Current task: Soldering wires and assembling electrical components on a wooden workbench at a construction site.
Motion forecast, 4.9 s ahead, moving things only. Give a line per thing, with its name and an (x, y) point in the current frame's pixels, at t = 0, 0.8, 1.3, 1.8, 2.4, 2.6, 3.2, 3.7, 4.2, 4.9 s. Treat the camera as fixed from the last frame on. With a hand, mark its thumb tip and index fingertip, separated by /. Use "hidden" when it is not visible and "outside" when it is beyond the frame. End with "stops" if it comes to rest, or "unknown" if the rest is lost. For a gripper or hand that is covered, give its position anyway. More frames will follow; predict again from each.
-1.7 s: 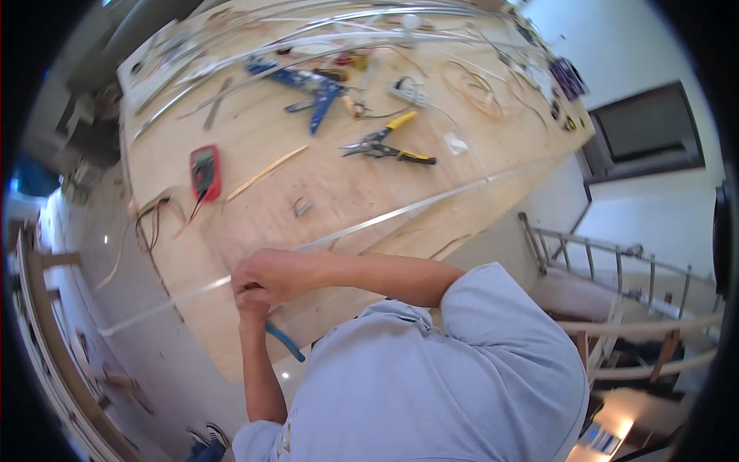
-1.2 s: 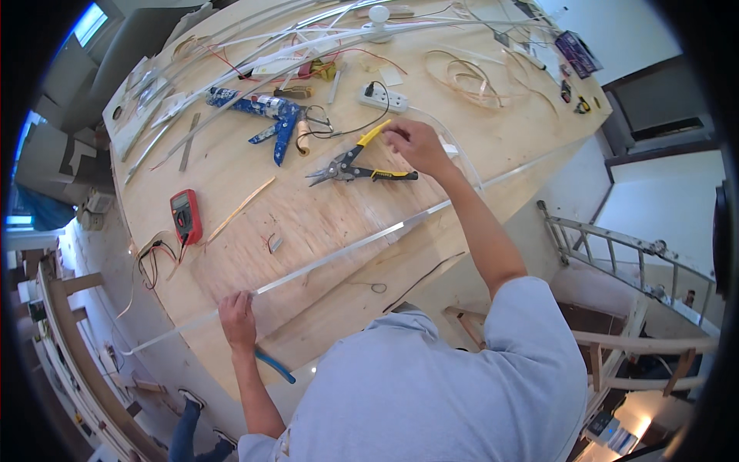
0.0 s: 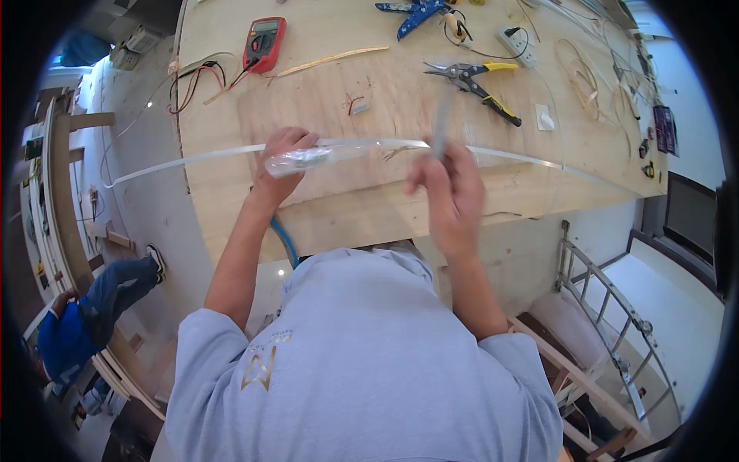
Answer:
long aluminum channel with LED strip: (375, 143) (381, 142) (375, 146) (374, 141) (380, 140) (386, 139) (370, 136) (372, 135) (369, 142) (358, 150)
short aluminum channel piece: (440, 129) (393, 38) (424, 127) (370, 159) (425, 144) (423, 159) (373, 159) (481, 289) (380, 159) (278, 10)
clear plastic wrapper: (298, 159) (351, 77) (388, 33) (388, 33) (388, 33) (388, 33) (388, 33) (388, 33) (388, 33) (381, 30)
left hand: (308, 148)/(315, 136) (327, 144)/(326, 137) (324, 149)/(327, 141) (327, 140)/(328, 132) (322, 143)/(323, 136) (323, 142)/(324, 135) (320, 137)/(321, 128) (320, 138)/(322, 130) (322, 137)/(324, 129) (333, 155)/(336, 148)
right hand: (431, 157)/(426, 138) (413, 39)/(422, 30) (434, 159)/(413, 155) (379, 174)/(369, 177) (425, 165)/(410, 170) (420, 176)/(409, 181) (379, 184)/(369, 193) (436, 223)/(421, 209) (400, 170)/(397, 186) (404, 31)/(395, 26)

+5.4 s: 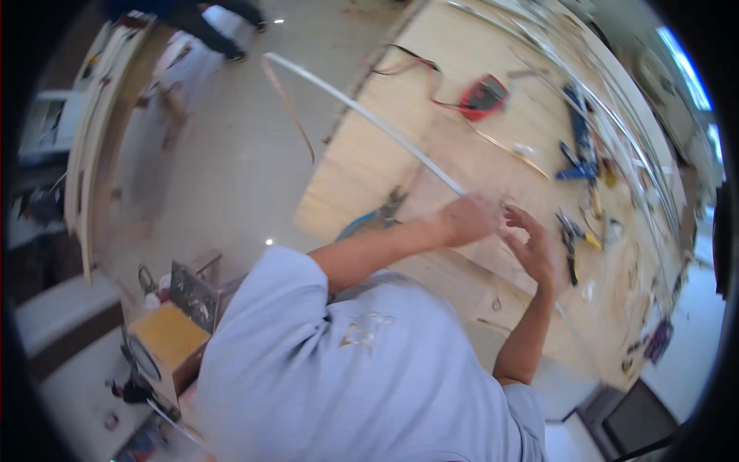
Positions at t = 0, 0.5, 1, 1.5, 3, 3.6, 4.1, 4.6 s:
long aluminum channel with LED strip: (491, 217) (484, 225) (463, 203) (448, 228) (484, 229) (481, 222) (483, 232) (478, 233)
left hand: (481, 225)/(487, 222) (467, 218)/(471, 218) (240, 113)/(268, 115) (279, 136)/(275, 129) (406, 17)/(400, 11) (457, 194)/(466, 190) (454, 199)/(460, 196) (451, 205)/(460, 202)
right hand: (503, 232)/(509, 207) (491, 245)/(501, 226) (508, 248)/(509, 245) (492, 259)/(494, 256) (484, 227)/(488, 219) (479, 227)/(484, 217) (541, 165)/(559, 172) (548, 160)/(548, 171)

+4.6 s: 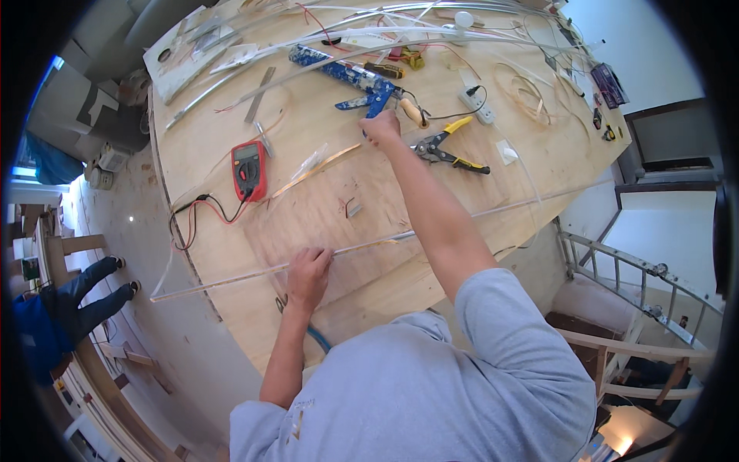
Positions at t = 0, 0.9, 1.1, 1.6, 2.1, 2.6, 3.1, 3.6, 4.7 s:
long aluminum channel with LED strip: (375, 241) (375, 242) (377, 239) (381, 242) (400, 238) stops
blue caulking gun: (354, 77) (348, 85) (345, 85) (345, 85) (345, 85) (345, 85) (345, 85) (346, 88) (383, 148)
wooden-handled soldering iron: (410, 110) (410, 110) (410, 110) (452, 67) (564, 76) (639, 168) (465, 99) (473, 130) (488, 151)
long translucent diffuser strip: hidden hidden hidden (391, 45) (391, 45) (391, 45) (391, 45) (391, 45) (320, 92)
left hand: (329, 259)/(330, 250) (330, 255)/(333, 247) (329, 256)/(331, 248) (333, 258)/(334, 250) (330, 261)/(331, 252) (326, 260)/(328, 250) (326, 262)/(327, 250) (351, 130)/(334, 112) (375, 196)/(367, 173)
right hand: (360, 119)/(370, 125) (332, 125)/(345, 129) (337, 142)/(344, 138) (430, 66)/(436, 66) (565, 67)/(560, 73) (644, 169)/(637, 158) (490, 103)/(479, 104) (501, 143)/(488, 143) (517, 174)/(505, 160)

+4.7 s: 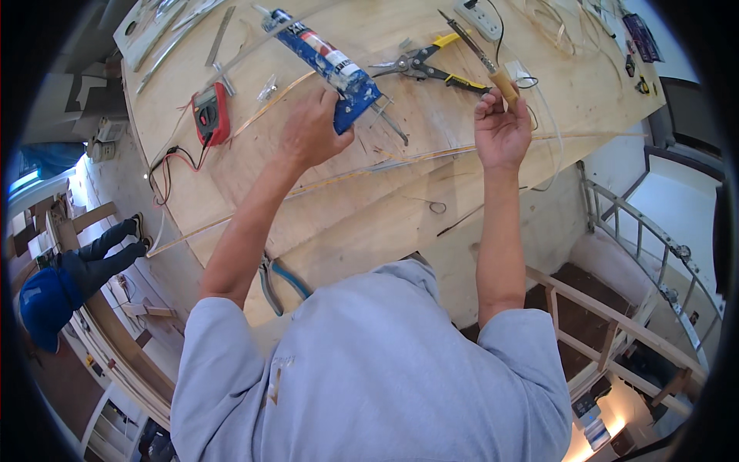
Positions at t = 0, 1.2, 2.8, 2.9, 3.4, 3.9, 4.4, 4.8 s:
long aluminum channel with LED strip: (379, 166) (391, 169) (420, 132) (416, 135) (404, 139) (402, 140) (404, 142) (405, 164)
blue caulking gun: (329, 64) (334, 117) stops
wooden-handled soldering iron: (491, 68) (496, 97) (500, 104) (498, 105) (494, 104) (485, 122) (482, 116) (468, 127)
long translucent diffuser strip: (294, 20) (389, 22) stops
left hand: (347, 122)/(336, 97) (342, 184)/(338, 175) (354, 157)/(345, 153) (355, 161)/(345, 158) (354, 163)/(343, 161) (351, 166)/(345, 148) (347, 169)/(342, 157) (352, 189)/(347, 178)
right hand: (527, 99)/(512, 80) (529, 126)/(516, 105) (527, 120)/(514, 102) (527, 121)/(513, 103) (531, 120)/(514, 105) (524, 131)/(504, 117) (524, 122)/(501, 111) (510, 126)/(486, 120)

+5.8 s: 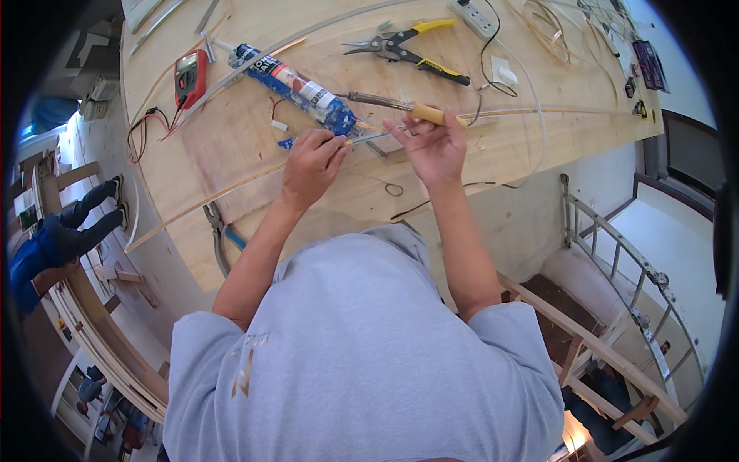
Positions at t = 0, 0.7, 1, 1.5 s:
long aluminum channel with LED strip: (369, 136) (363, 130) (371, 161) (350, 148)
wooden-handled soldering iron: (411, 109) (422, 102) (422, 111) (453, 116)
left hand: (344, 148)/(342, 136) (322, 146)/(318, 138) (328, 172)/(328, 157) (320, 156)/(318, 136)
right hand: (456, 109)/(431, 101) (465, 105)/(442, 98) (463, 112)/(443, 106) (486, 121)/(467, 111)

